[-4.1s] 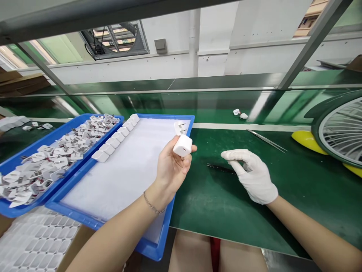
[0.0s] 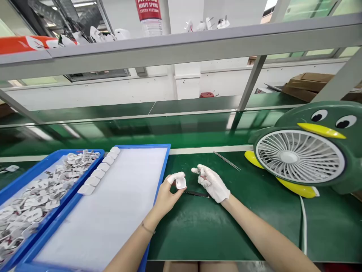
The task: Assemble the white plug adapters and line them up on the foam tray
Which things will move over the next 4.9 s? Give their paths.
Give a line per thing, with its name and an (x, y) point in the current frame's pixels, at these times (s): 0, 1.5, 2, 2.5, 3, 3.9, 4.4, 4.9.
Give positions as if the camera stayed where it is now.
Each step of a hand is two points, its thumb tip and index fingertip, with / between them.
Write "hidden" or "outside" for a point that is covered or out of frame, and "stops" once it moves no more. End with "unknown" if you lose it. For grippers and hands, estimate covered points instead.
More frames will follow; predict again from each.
circuit board with wired plug cap: (200, 172) (191, 185) (189, 185) (189, 187) (189, 178) (184, 181) (181, 189) (184, 183)
left hand: (185, 186)/(184, 175) (184, 187)/(181, 177) (182, 188)/(182, 180) (183, 191)/(184, 184) (186, 185)/(184, 180) (190, 192)/(180, 181) (185, 192)/(177, 175) (185, 189)/(180, 177)
right hand: (203, 168)/(199, 167) (192, 186)/(186, 176) (193, 185)/(186, 175) (192, 188)/(184, 177) (192, 188)/(196, 164) (187, 194)/(187, 184) (189, 192)/(187, 182) (192, 183)/(189, 179)

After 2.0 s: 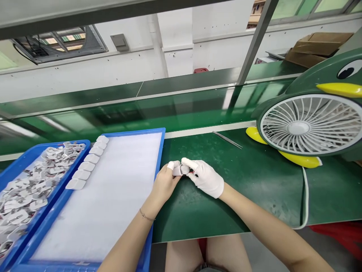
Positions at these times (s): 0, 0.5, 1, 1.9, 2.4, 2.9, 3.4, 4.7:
white adapter shell: (177, 169) (179, 172) (179, 168) (182, 175) (177, 173) (178, 169) (173, 165) (179, 170)
circuit board with wired plug cap: (187, 170) (187, 172) (187, 162) (181, 167) (178, 175) (181, 168) (175, 167) (183, 172)
black tweezers: (195, 176) (195, 176) (195, 176) (195, 176) (195, 176) (195, 176) (195, 165) (194, 167)
left hand: (180, 173)/(179, 165) (181, 176)/(181, 169) (183, 170)/(181, 165) (188, 177)/(177, 167) (183, 178)/(173, 161) (183, 174)/(176, 162) (179, 169)/(174, 158) (183, 174)/(182, 162)
right hand: (191, 170)/(182, 159) (190, 172)/(180, 162) (190, 172)/(193, 146) (185, 179)/(184, 170) (187, 177)/(184, 167) (190, 167)/(186, 163) (191, 165)/(187, 162) (190, 168)/(186, 165)

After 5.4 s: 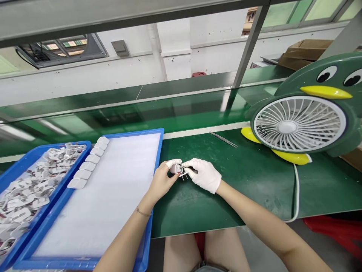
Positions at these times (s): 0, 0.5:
white adapter shell: (176, 168) (167, 164)
circuit board with wired plug cap: (180, 171) (162, 158)
left hand: (178, 172)/(180, 161) (169, 161)/(166, 158)

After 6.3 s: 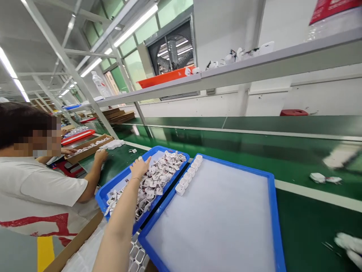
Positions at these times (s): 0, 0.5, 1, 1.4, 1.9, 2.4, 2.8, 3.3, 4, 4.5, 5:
white adapter shell: (180, 190) (177, 181) (260, 252) (358, 230) (300, 223) (314, 240) (314, 243) (344, 261) (339, 254) (327, 241) (351, 270)
circuit board with wired plug cap: (323, 178) (323, 178) (353, 172) outside outside outside outside outside outside outside outside
left hand: (151, 158)/(146, 158) (188, 189)/(181, 190) outside/(307, 269) outside outside/(346, 221) outside outside outside outside outside outside

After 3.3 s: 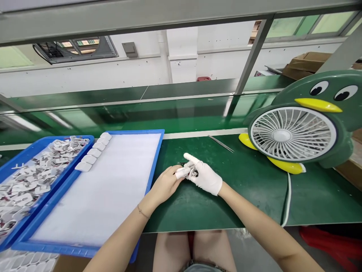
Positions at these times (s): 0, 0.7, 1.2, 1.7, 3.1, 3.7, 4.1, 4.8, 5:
white adapter shell: (184, 173) (178, 172) (176, 168) (183, 176) (171, 169) (171, 170) (169, 171) (166, 165) (161, 165)
circuit board with wired plug cap: (192, 173) (176, 163) (176, 172) (185, 183) (171, 167) (173, 169) (172, 170) (166, 159) (156, 158)
left hand: (183, 177)/(187, 169) (183, 172)/(179, 169) (181, 173)/(170, 160) (186, 182)/(188, 169) (178, 172)/(176, 162) (181, 172)/(178, 163) (181, 172)/(178, 162) (177, 164)/(169, 155) (166, 156)/(165, 161)
right hand: (189, 173)/(184, 154) (180, 178)/(181, 166) (185, 173)/(186, 159) (183, 173)/(180, 167) (185, 166)/(183, 165) (182, 165)/(182, 164) (182, 166)/(182, 164) (186, 163)/(185, 162) (187, 162)/(186, 162)

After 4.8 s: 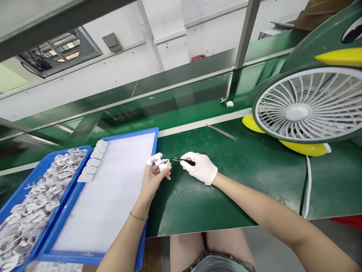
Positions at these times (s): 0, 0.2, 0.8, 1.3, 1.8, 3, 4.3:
white adapter shell: (164, 165) (156, 168) (144, 168) (149, 168) (140, 182) (159, 177) (159, 176)
circuit board with wired plug cap: (160, 162) (147, 163) (148, 168) (149, 172) (141, 192) (160, 186) (161, 185)
black tweezers: (186, 161) (187, 161) (187, 164) (186, 163) (184, 164) (180, 188) (180, 186)
left hand: (171, 166)/(162, 156) (156, 160)/(159, 165) (138, 161)/(145, 166) (156, 171)/(147, 160) (137, 185)/(137, 171) (161, 176)/(158, 171) (161, 175)/(161, 169)
right hand: (182, 162)/(181, 161) (183, 162)/(182, 161) (183, 167)/(182, 166) (184, 166)/(180, 159) (184, 167)/(179, 160) (179, 190)/(178, 182) (180, 188)/(178, 178)

